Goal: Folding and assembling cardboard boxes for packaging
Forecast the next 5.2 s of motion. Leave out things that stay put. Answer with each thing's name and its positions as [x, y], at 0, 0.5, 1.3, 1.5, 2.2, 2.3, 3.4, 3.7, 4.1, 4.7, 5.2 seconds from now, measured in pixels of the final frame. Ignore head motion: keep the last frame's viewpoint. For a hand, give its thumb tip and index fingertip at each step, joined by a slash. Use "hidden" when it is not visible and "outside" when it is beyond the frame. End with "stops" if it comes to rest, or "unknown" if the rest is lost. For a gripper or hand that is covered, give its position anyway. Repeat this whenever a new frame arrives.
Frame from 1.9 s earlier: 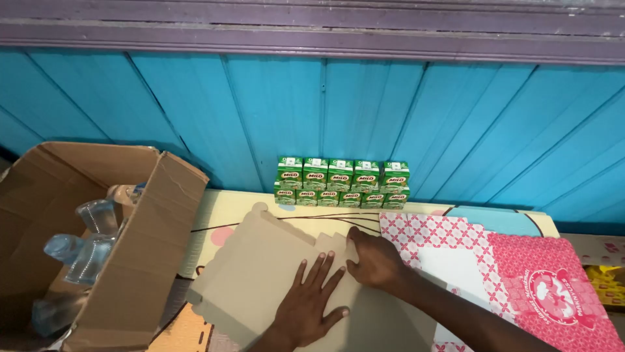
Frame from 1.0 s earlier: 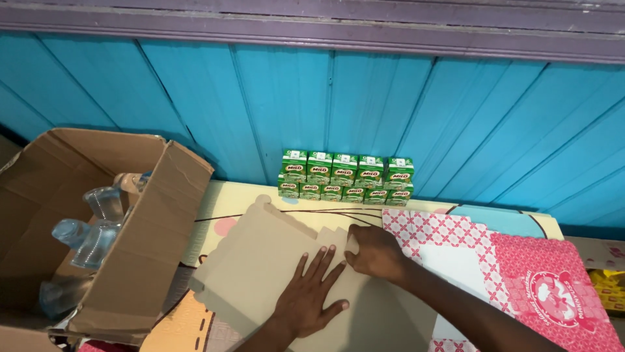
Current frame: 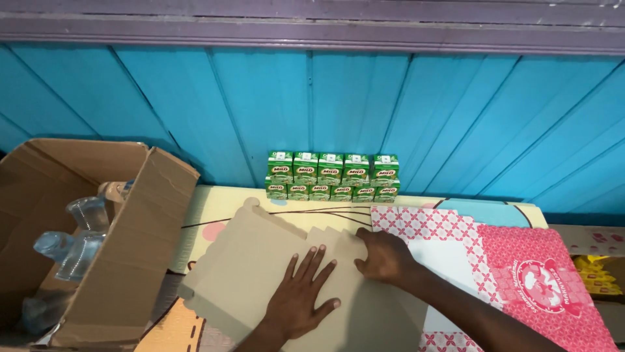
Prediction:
right hand: [361, 264]/[359, 234] [377, 266]/[373, 241] [400, 275]/[389, 257] [399, 279]/[390, 258] [401, 280]/[390, 252] [397, 279]/[388, 257] [352, 255]/[350, 227] [339, 258]/[341, 233] [347, 253]/[345, 230] [373, 271]/[369, 246] [395, 277]/[386, 250]

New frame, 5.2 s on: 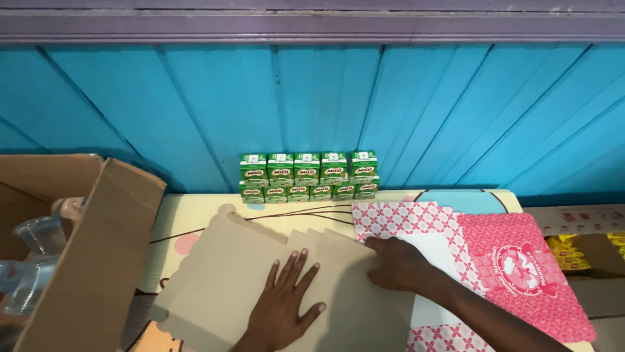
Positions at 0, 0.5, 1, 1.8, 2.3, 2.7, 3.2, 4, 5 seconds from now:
right hand: [378, 276]/[368, 249] [385, 278]/[374, 253] [384, 280]/[376, 256] [361, 268]/[351, 241] [338, 262]/[335, 234] [332, 257]/[329, 228] [319, 258]/[318, 238] [351, 266]/[346, 240] [374, 303]/[360, 279]

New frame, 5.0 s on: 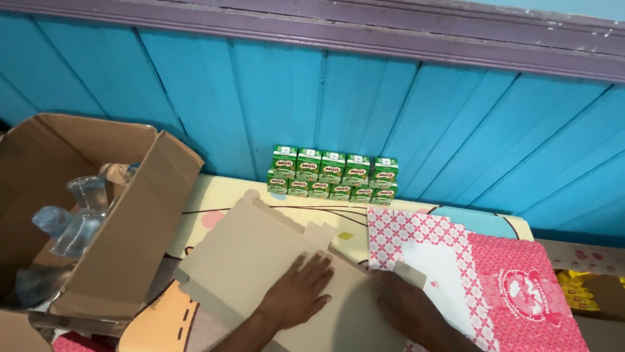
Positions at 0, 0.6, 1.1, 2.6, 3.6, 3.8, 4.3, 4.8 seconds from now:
flat cardboard box blank, brown inside with pink patterned outside: [299, 286] [299, 289] [298, 286] [252, 312] [254, 311] [249, 306] stops
left hand: [328, 298]/[330, 268] [352, 317]/[349, 277] [353, 316]/[354, 282] [298, 321]/[298, 327] [300, 313]/[300, 322] [295, 303]/[297, 305] [297, 302]/[293, 304] [297, 302]/[294, 301]
right hand: [384, 302]/[372, 278] [378, 284]/[369, 265] [379, 295]/[369, 282] [300, 337]/[292, 298] outside/[306, 297] [305, 351]/[306, 292] outside/[308, 292] outside/[315, 298]

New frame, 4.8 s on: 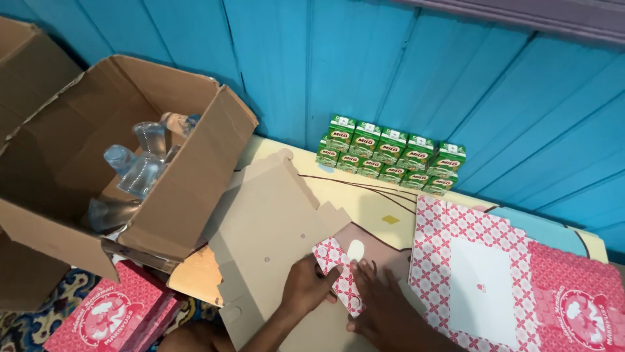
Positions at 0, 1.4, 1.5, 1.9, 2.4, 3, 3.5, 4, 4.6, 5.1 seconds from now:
flat cardboard box blank, brown inside with pink patterned outside: [287, 267] [288, 267] [289, 267] [289, 266] [290, 269] [347, 269] [401, 287] [432, 305] [381, 296] [329, 310]
left hand: [338, 274]/[334, 273] [344, 284]/[336, 276] [345, 283]/[337, 277] [349, 277]/[337, 279] [368, 299]/[350, 278] [329, 302]/[313, 270] [375, 322]/[376, 313] unknown
right hand: [347, 329]/[353, 273] [367, 346]/[367, 291] [370, 344]/[369, 290] [364, 340]/[366, 291] [376, 300]/[371, 288] [445, 246]/[432, 231] [452, 215]/[447, 209] [463, 229]/[451, 226] [341, 227]/[337, 188] [308, 313]/[296, 278]

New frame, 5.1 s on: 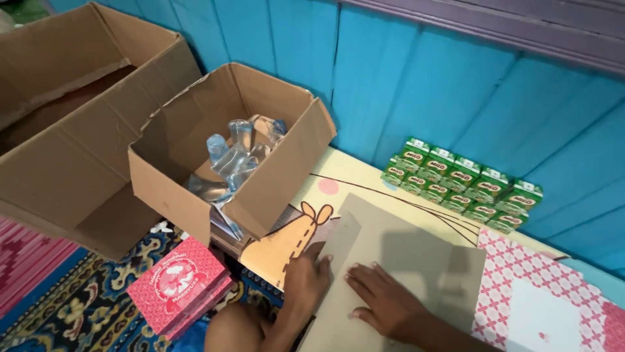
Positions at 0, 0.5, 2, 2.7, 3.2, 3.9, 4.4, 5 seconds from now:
flat cardboard box blank, brown inside with pink patterned outside: [376, 315] [377, 301] [381, 292] [385, 295] [385, 300] stops
left hand: [326, 262]/[323, 248] [351, 284]/[357, 259] [366, 259]/[367, 223] [364, 258]/[372, 226] [368, 260]/[376, 234] [363, 261]/[370, 235] [364, 265]/[369, 240] [366, 270]/[373, 241]
right hand: [354, 313]/[348, 277] [353, 308]/[347, 282] [360, 281]/[359, 236] [360, 282]/[356, 240] [356, 294]/[355, 273] [359, 297]/[354, 287] [359, 298]/[357, 290] [365, 285]/[358, 258]

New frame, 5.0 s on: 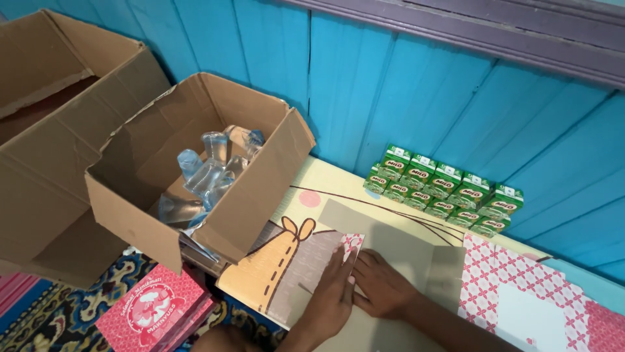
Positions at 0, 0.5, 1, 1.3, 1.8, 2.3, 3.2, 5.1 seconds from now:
flat cardboard box blank, brown inside with pink patterned outside: [373, 313] [371, 309] [371, 309] [370, 309] [369, 308] [369, 310] [376, 313] [440, 293]
left hand: [350, 282]/[356, 252] [356, 285]/[357, 253] [339, 268]/[346, 246] [338, 268]/[343, 245] [304, 256]/[312, 232] [322, 263]/[331, 236] [369, 335]/[358, 299] unknown
right hand: [350, 297]/[341, 270] [356, 281]/[349, 246] [352, 278]/[346, 245] [352, 279]/[344, 247] [335, 302]/[327, 273] [345, 293]/[337, 264] [356, 281]/[350, 254] [465, 241]/[466, 228]

